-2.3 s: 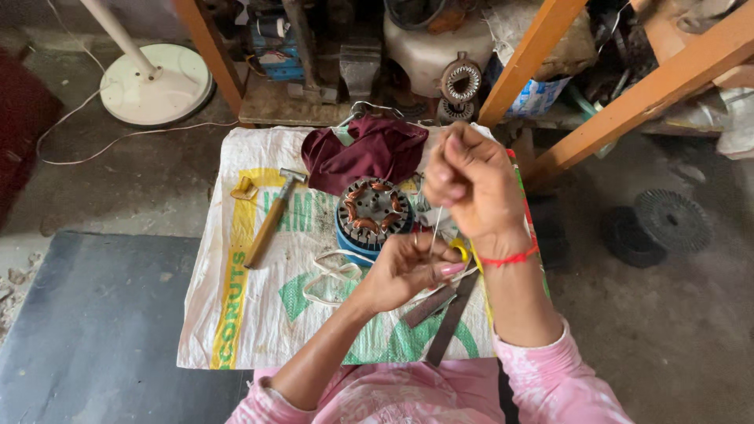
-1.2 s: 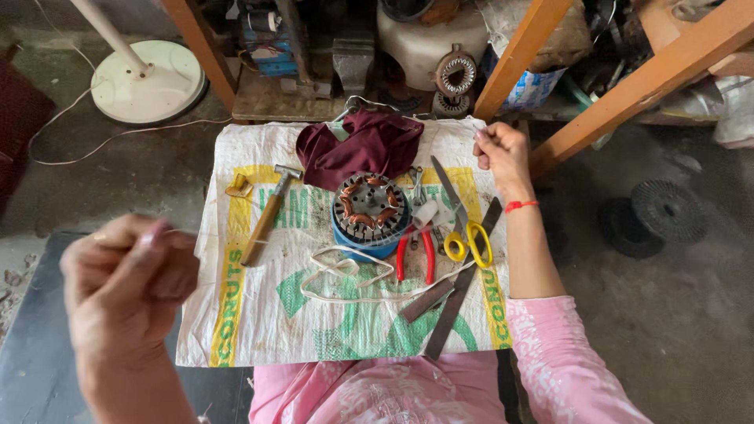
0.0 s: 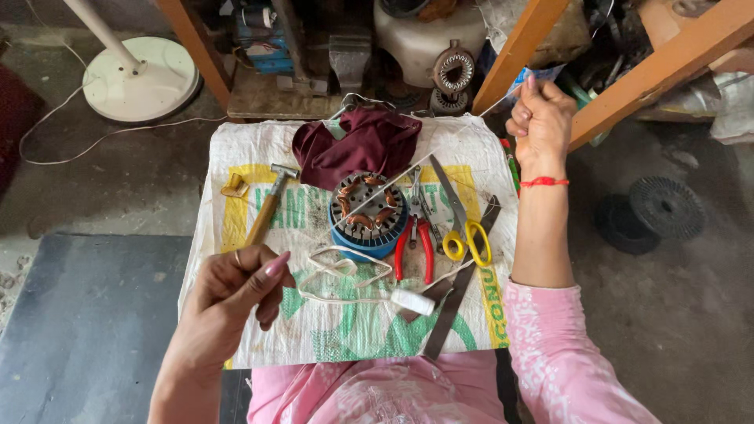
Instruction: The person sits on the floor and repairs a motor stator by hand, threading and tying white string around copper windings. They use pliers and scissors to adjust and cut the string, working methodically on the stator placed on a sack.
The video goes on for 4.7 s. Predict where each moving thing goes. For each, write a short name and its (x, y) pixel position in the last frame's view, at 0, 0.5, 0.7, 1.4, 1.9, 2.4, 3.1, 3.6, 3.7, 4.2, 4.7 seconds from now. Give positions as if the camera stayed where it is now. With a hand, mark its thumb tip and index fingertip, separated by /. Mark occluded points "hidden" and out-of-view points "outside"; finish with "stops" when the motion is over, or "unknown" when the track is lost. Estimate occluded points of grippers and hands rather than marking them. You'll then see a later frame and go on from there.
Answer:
yellow-handled scissors: (459, 218) (459, 218) (459, 218) (459, 218) (471, 212) (525, 271) (463, 254) (443, 270) (442, 276) (450, 283) (457, 274)
thin white string: (395, 180) (377, 132) (362, 150) (394, 218) (391, 212) (369, 199) (371, 213) (362, 217) (361, 219) (366, 222) (374, 219)
left hand: (277, 261)/(290, 286) (237, 138)/(246, 162) (232, 147)/(241, 178) (293, 185)/(295, 189) (345, 168)/(351, 175) (319, 139)/(327, 139) (353, 154)/(360, 152) (343, 160)/(348, 156) (341, 162)/(346, 158) (351, 169)/(352, 161) (361, 174)/(358, 163)
right hand: (531, 76)/(523, 98) (521, 108)/(513, 123) (501, 126)/(496, 138) (504, 180)/(515, 180) (458, 250)/(475, 229) (530, 312)/(540, 292) (506, 317)/(455, 272) (487, 298)/(439, 280) (489, 298)/(441, 283) (491, 300)/(444, 286) (497, 299)/(440, 281)

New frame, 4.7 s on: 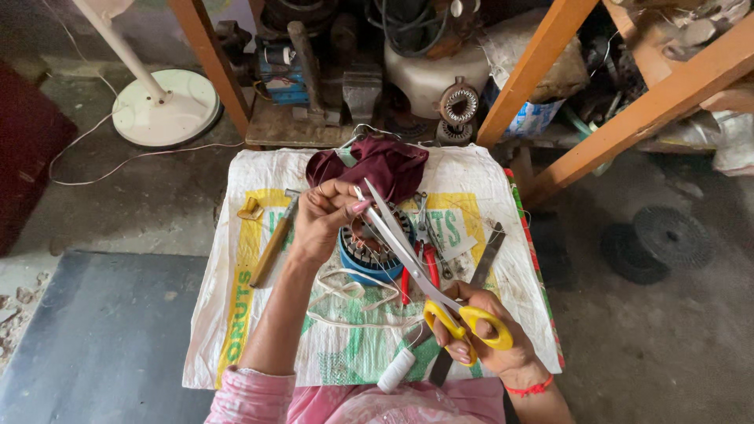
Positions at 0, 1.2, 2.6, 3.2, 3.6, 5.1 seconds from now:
yellow-handled scissors: (426, 285) (421, 256) (409, 260) (496, 190) (461, 207) (423, 218)
white thread spool: (396, 370) (396, 370) (396, 370) (396, 370) (396, 370) (383, 400)
thin white string: (375, 245) (387, 248) (385, 241) (405, 240) (405, 264) (423, 316)
left hand: (363, 203)/(361, 193) (375, 227)/(389, 213) (367, 233)/(379, 213) (359, 230)/(384, 201) (374, 232)/(387, 218) (372, 388)/(389, 374)
right hand: (490, 323)/(437, 306) (451, 304)/(432, 279) (426, 308)/(423, 288) (488, 229)/(494, 219) (454, 233)/(479, 228) (465, 217)/(469, 210)

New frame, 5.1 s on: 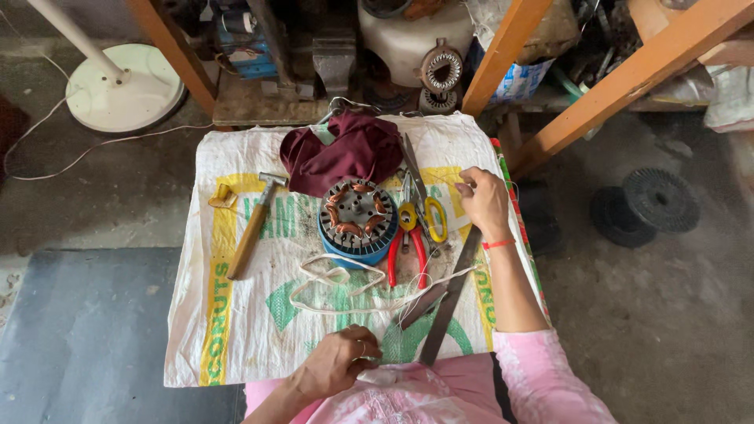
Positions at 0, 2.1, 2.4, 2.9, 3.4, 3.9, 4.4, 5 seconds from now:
thin white string: (415, 289) (266, 205) (257, 209) (389, 205) (128, 249) (376, 242) (388, 250) (399, 222)
thin copper wire needle: hidden hidden hidden (373, 148) (382, 174) (391, 200) (376, 208) (604, 122)
right hand: (455, 186)/(459, 178) (497, 166)/(501, 174) (515, 139)/(516, 145) (390, 169)/(396, 172) (527, 143)/(528, 151) (400, 202)/(388, 189) (395, 200)/(392, 201) (597, 124)/(589, 137)

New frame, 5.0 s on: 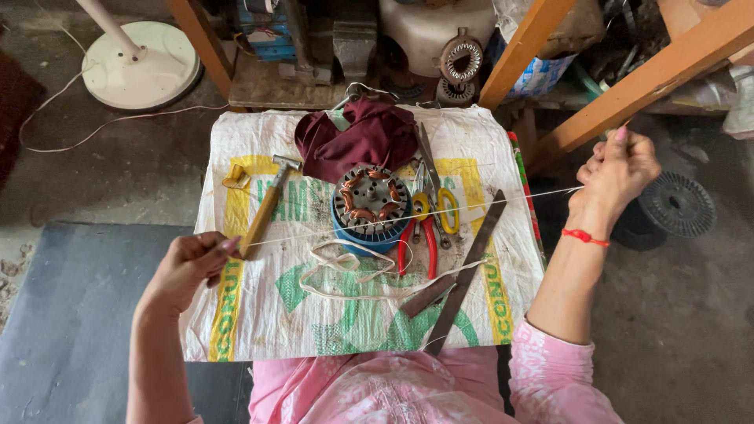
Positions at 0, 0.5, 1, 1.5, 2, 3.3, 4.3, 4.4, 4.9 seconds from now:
thin white string: (412, 217) (373, 241) (383, 237) (375, 249) (379, 270) (366, 258) (376, 261) stops
thin copper wire needle: (627, 122) hidden hidden hidden (394, 228) (390, 233) hidden hidden hidden
left hand: (238, 246)/(243, 254) (328, 199)/(335, 196) (334, 209)/(345, 205) (340, 226)/(340, 222) (373, 241)/(370, 242) (316, 207)/(312, 210) (361, 193)/(355, 188) (362, 196)/(356, 190) (373, 198)/(361, 195)
right hand: (620, 124)/(611, 138) (422, 208)/(421, 200) (415, 200)/(412, 193) (395, 230)/(394, 231) (381, 250)/(383, 250) (398, 249)/(402, 255) (382, 239)/(387, 241) (379, 239)/(386, 241) (378, 234)/(385, 234)

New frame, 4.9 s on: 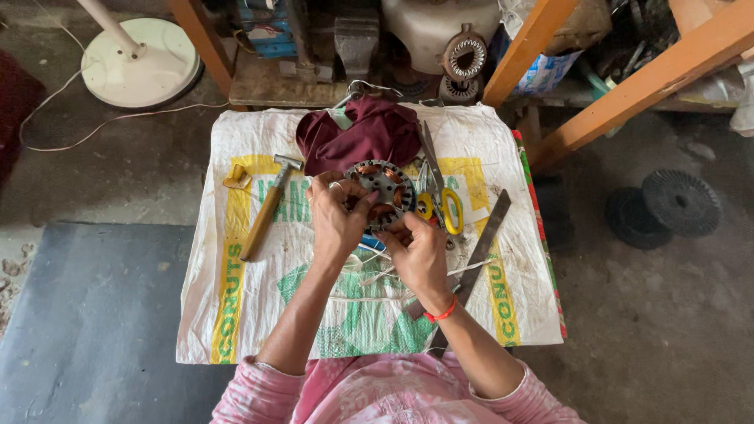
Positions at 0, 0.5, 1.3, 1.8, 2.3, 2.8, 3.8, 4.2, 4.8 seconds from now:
thin white string: (377, 261) (377, 242) (418, 152) (402, 228) (390, 231) (382, 232) (379, 212) (366, 196) (422, 225)
thin copper wire needle: hidden (387, 202) (578, 63) hidden hidden hidden hidden hidden hidden
left hand: (374, 197)/(362, 194) (368, 170)/(356, 161) (373, 207)/(370, 184) (411, 275)/(382, 246) (388, 258)/(384, 270) (357, 252)/(358, 261) (365, 237)/(371, 235) (343, 250)/(341, 251) (334, 206)/(340, 214)
right hand: (379, 233)/(386, 233) (393, 210)/(401, 204) (514, 77)/(485, 78) (439, 182)/(437, 170) (401, 200)/(411, 189) (398, 198)/(409, 194) (379, 174)/(388, 171) (354, 159)/(373, 155) (469, 199)/(478, 191)

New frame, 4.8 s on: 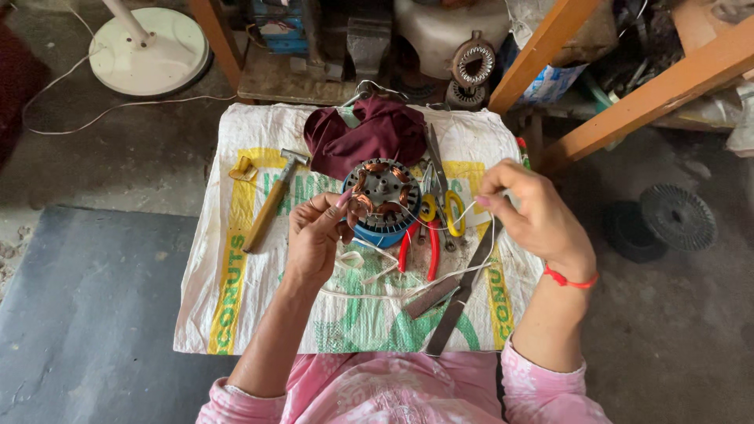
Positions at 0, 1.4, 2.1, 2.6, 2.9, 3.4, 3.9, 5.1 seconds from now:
thin white string: (430, 225) (428, 192) (403, 204) (387, 215) (391, 211) (378, 199) (403, 184) (389, 208)
left hand: (343, 201)/(349, 209) (368, 214)/(369, 207) (363, 214)/(364, 206) (364, 231)/(366, 212) (363, 229)/(363, 223) (365, 216)/(362, 219) (372, 240)/(372, 220) (352, 200)/(353, 208)
right hand: (479, 201)/(488, 193) (483, 198)/(487, 194) (422, 194)/(432, 179) (410, 221)/(418, 216) (408, 209)/(412, 215) (379, 176)/(386, 183) (432, 179)/(439, 181) (413, 218)/(413, 216)

